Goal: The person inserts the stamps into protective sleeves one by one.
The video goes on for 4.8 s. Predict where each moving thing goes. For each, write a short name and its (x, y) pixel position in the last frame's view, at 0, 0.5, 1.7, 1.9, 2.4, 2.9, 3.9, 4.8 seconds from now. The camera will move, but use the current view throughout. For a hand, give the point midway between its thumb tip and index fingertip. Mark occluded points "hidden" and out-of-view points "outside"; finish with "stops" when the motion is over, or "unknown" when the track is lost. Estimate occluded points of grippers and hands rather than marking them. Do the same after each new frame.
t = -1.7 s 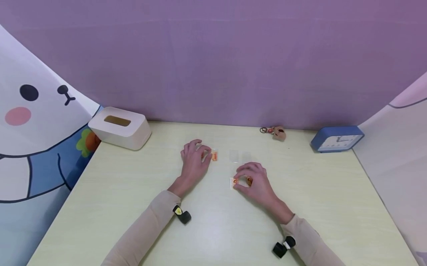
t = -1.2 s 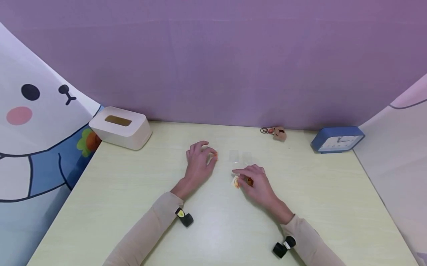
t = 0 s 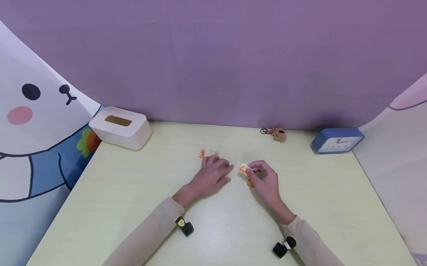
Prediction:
orange and white stamp: (244, 168) (243, 169) (242, 170) (242, 171) (239, 173) (237, 175) (236, 180) (237, 180)
clear plastic sleeve: (232, 162) hidden (226, 173) (225, 173) (226, 178) stops
left hand: (231, 172) (225, 177) (222, 176) (222, 176) (222, 179) stops
right hand: (246, 169) (246, 168) (245, 170) (245, 171) (242, 173) (240, 175) stops

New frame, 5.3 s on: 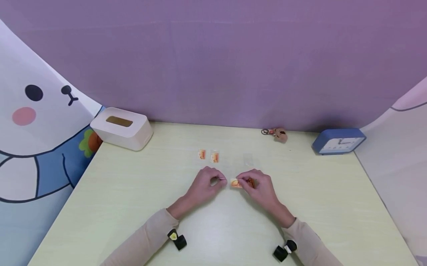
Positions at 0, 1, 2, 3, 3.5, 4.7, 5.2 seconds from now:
orange and white stamp: (236, 183) (238, 181) (233, 176) (227, 178) (226, 177) (230, 187) (230, 177)
left hand: (226, 182) (228, 181) (225, 176) (228, 179) (228, 178) (228, 182) (225, 173)
right hand: (237, 180) (238, 177) (240, 178) (235, 182) (238, 177) (236, 178) (245, 176)

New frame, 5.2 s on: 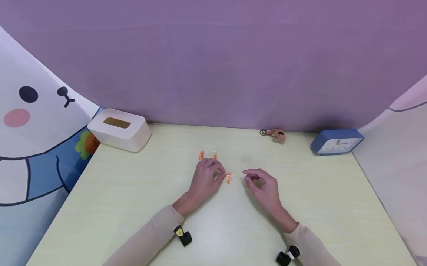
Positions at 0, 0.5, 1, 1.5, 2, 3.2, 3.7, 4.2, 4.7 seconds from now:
orange and white stamp: (229, 178) (228, 167) (228, 161) stops
orange and white stamp: (250, 185) (250, 185) (250, 185) (250, 185) (250, 185) (258, 172) stops
clear plastic sleeve: (229, 178) (228, 167) (228, 160) stops
clear plastic sleeve: (247, 160) (247, 160) (247, 160) (247, 160) (247, 160) (245, 164) (236, 176) (230, 178) (230, 180)
left hand: (224, 175) (222, 165) (222, 160) (225, 159) (228, 159) (244, 171) (235, 184) (227, 183) (231, 183)
right hand: (244, 177) (250, 180) (248, 182) (248, 183) (249, 183) (262, 174) stops

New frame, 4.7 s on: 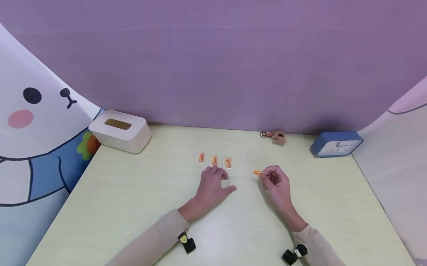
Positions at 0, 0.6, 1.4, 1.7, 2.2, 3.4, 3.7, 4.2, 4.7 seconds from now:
orange and white stamp: (258, 173) (254, 176) (240, 180) (239, 182) (238, 185) (237, 188) (236, 186) stops
right hand: (262, 175) (255, 176) (243, 182) (241, 184) (240, 186) (237, 186) (238, 184) (240, 185) (242, 183)

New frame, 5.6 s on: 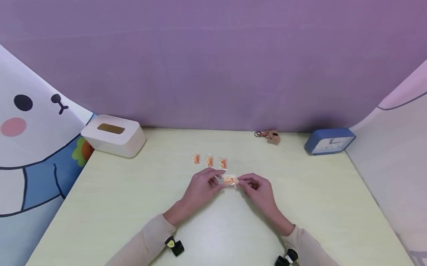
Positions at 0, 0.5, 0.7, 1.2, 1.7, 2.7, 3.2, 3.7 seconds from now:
orange and white stamp: (230, 181) (231, 180) (233, 183) (229, 184) (229, 184) (236, 173) (238, 165) (237, 165)
clear plastic sleeve: (227, 180) (229, 180) (231, 182) (229, 184) (229, 184) (235, 173) (237, 165) (237, 164)
left hand: (224, 180) (224, 180) (226, 182) (229, 184) (229, 184) (222, 189) stops
right hand: (238, 182) (236, 181) (237, 183) (236, 185) (234, 185) (236, 166) (236, 159) (234, 159)

